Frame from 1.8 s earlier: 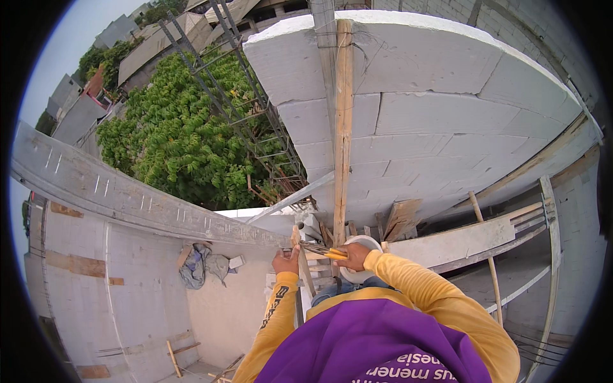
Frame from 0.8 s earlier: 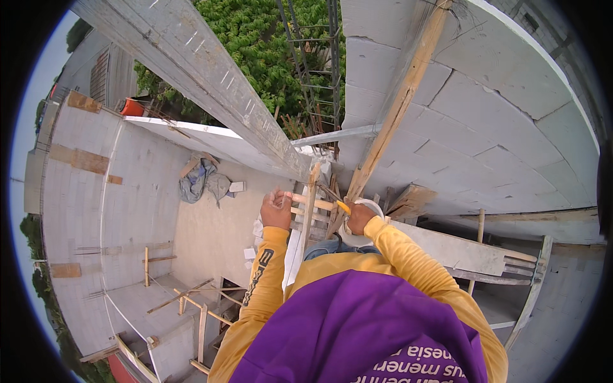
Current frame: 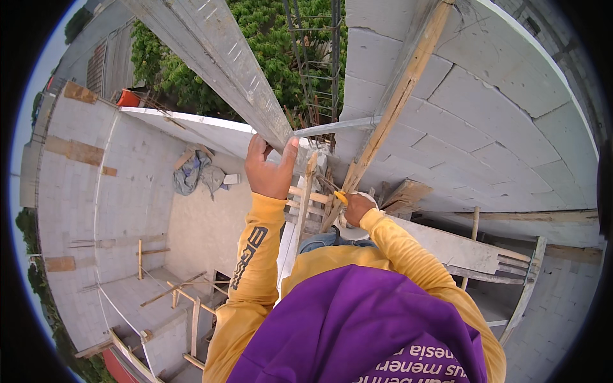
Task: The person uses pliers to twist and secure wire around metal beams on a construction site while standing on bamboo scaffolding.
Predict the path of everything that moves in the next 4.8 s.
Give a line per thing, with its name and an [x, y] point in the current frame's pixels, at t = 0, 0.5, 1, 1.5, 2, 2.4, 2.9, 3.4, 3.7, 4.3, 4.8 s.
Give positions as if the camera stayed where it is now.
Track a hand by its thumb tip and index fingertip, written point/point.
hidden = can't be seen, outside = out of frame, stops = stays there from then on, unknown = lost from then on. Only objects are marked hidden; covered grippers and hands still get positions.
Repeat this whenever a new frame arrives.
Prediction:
yellow-handled pincer pliers: [333, 191] [333, 196] [344, 211] [425, 227] [391, 184] [376, 165] [370, 157] [370, 156] [377, 155] [396, 147] [384, 155]
long silver metal square tube: [335, 126] [335, 126] [335, 126] [335, 126] [335, 126] [335, 126] [350, 121] [349, 123] [351, 123] [359, 122] [352, 122]
left hand: [294, 142]/[281, 134] [291, 138]/[280, 134] [290, 139]/[280, 135] [295, 179]/[288, 178] [338, 149]/[336, 151] [342, 131]/[342, 134] [353, 122]/[356, 134] stops
right hand: [352, 210]/[347, 198] [341, 221]/[333, 216] [366, 234]/[354, 217] [398, 231]/[405, 200] [384, 204]/[382, 198] [371, 178]/[368, 172] [367, 170]/[367, 160] [368, 167]/[365, 163] [376, 164]/[368, 165] [402, 158]/[404, 157] [386, 168]/[388, 166]

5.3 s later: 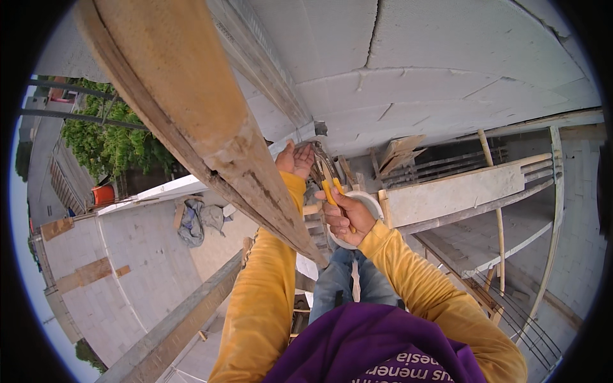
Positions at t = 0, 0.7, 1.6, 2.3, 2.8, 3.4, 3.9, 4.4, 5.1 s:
yellow-handled pincer pliers: [328, 176] [346, 161] [344, 179] [330, 176] [333, 173] [346, 156] [342, 167] [377, 191] [346, 179]
long silver metal square tube: [280, 146] [277, 148] [268, 152] [264, 155] [263, 155] [267, 152] [246, 166] [276, 149] [265, 156]
left hand: [288, 139]/[297, 142] [287, 140]/[297, 142] [286, 139]/[296, 143] [285, 140]/[295, 143] [284, 140]/[293, 142] [288, 140]/[294, 143] [292, 142]/[297, 141] [299, 132]/[307, 133] [294, 140]/[297, 137]
right hand: [337, 187]/[319, 196] [370, 183]/[366, 161] [352, 195]/[346, 184] [343, 191]/[329, 180] [343, 189]/[332, 178] [365, 171]/[364, 162] [349, 184]/[347, 188] [377, 201]/[371, 204] [346, 189]/[342, 180]

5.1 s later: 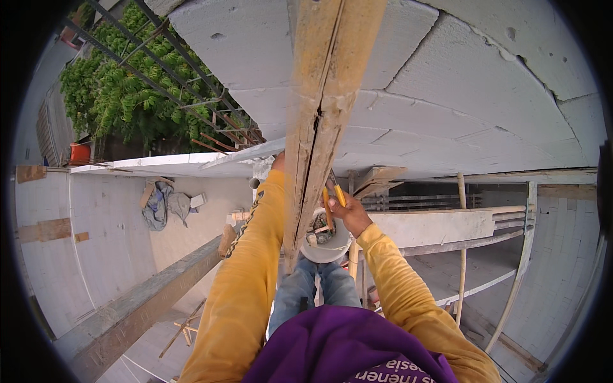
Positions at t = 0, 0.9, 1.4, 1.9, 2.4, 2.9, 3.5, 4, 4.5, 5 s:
yellow-handled pincer pliers: [332, 190] [345, 168] [337, 172] [330, 175] [352, 152] [354, 155] [334, 179] [376, 224] [369, 238] [233, 163]
long silver metal square tube: [254, 152] [247, 153] [267, 149] [266, 149] [263, 150] [264, 148] [269, 152] [245, 177] [207, 185] [186, 203]
left hand: [290, 143]/[293, 141] [289, 143]/[292, 141] [295, 142]/[305, 145] [297, 138]/[307, 142] [298, 136]/[308, 139] [300, 136]/[309, 140] [306, 147]/[313, 148] [273, 174]/[289, 170] [214, 181]/[226, 171] [222, 180]/[236, 167]
right hand: [331, 199]/[328, 191] [355, 183]/[354, 170] [347, 193]/[346, 191] [321, 197]/[316, 200] [379, 173]/[381, 167] [372, 182]/[372, 180] [340, 213]/[340, 218] [369, 243]/[368, 240] [344, 268]/[349, 249] [220, 191]/[231, 174]

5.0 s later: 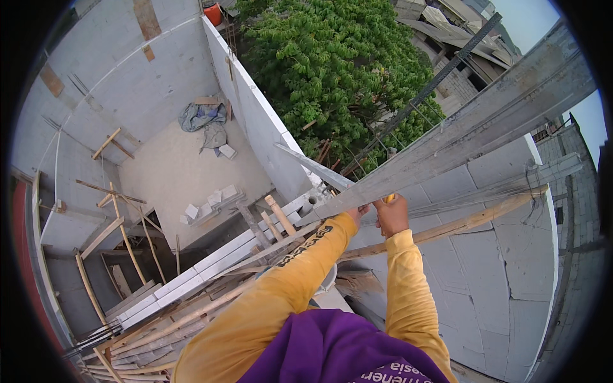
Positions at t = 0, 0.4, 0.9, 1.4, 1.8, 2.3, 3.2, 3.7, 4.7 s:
yellow-handled pincer pliers: [390, 195] [380, 167] [368, 145] [349, 141] [384, 182] [405, 237] [315, 239] [299, 182] [278, 176]
long silver metal square tube: [316, 169] [314, 168] [314, 156] [279, 164] [229, 199] [252, 200] [249, 184] [249, 176] [255, 170]
left hand: [352, 187]/[363, 191] [359, 190]/[363, 193] [312, 198]/[314, 197] [303, 174]/[304, 177] [218, 238]/[211, 234] [251, 240]/[251, 246] [244, 196]/[254, 201] [249, 187]/[260, 189] [253, 182]/[269, 184]
right hand: [373, 197]/[378, 196] [377, 189]/[376, 188] [351, 165]/[363, 165] [341, 158]/[345, 165] [379, 214]/[380, 214] [392, 243]/[395, 246] [304, 261]/[305, 260] [279, 193]/[284, 196] [273, 191]/[281, 190]

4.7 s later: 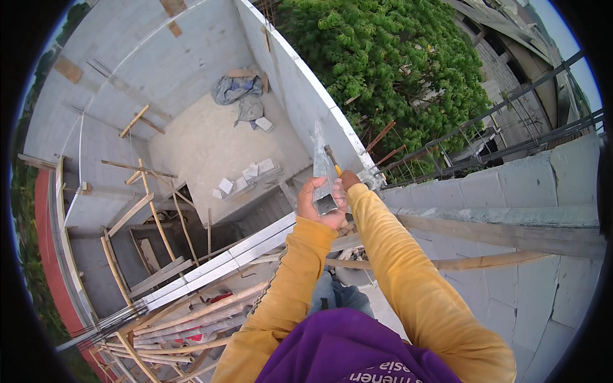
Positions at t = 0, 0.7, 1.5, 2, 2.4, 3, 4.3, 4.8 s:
yellow-handled pincer pliers: [334, 162] [326, 200] [327, 215] [386, 330] [438, 334] [459, 332] [520, 381] hidden
long silver metal square tube: [322, 163] [294, 222] [314, 200] [337, 243] [402, 273] [413, 222] [544, 347] hidden
left hand: [320, 179]/[339, 180] [305, 245]/[319, 238] [291, 189]/[319, 192] [225, 119]/[253, 119] [260, 103]/[268, 117] [437, 235]/[439, 237] unknown
right hand: [328, 180]/[336, 179] [312, 205]/[315, 220] [349, 261]/[359, 227] [411, 334]/[417, 325] [456, 342]/[460, 338] [467, 342]/[484, 340] unknown

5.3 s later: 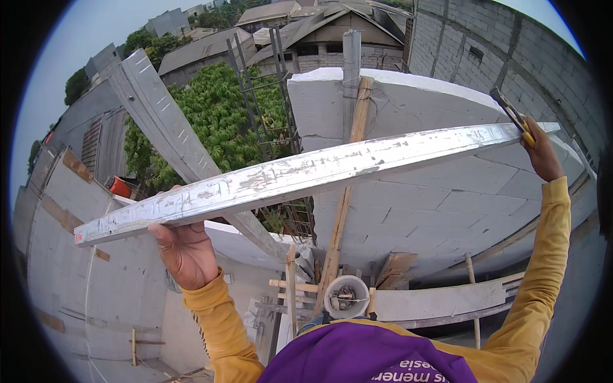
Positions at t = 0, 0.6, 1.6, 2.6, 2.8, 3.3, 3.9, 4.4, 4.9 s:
yellow-handled pincer pliers: [513, 117] [516, 94] [411, 144] [350, 185] [348, 181] [352, 173] [349, 197] [338, 203] [352, 162]
long silver metal square tube: [321, 168] [278, 158] [268, 89] [298, 117] [308, 117] [406, 87] [401, 95] [347, 127] [229, 63]
left hand: [148, 233]/[155, 199] [189, 208]/[196, 184] [351, 87]/[349, 96] [265, 163]/[289, 147] [136, 220]/[160, 194] [85, 187]/[100, 154] [83, 180]/[98, 151] [109, 199]/[114, 168] [81, 185]/[110, 131]
right hand: [523, 136]/[524, 124] [531, 115]/[531, 98] [447, 118]/[420, 81] [409, 124]/[399, 83] [415, 125]/[405, 85] [402, 130]/[408, 88] [397, 147]/[404, 98] [389, 155]/[377, 110] [429, 87]/[412, 30]

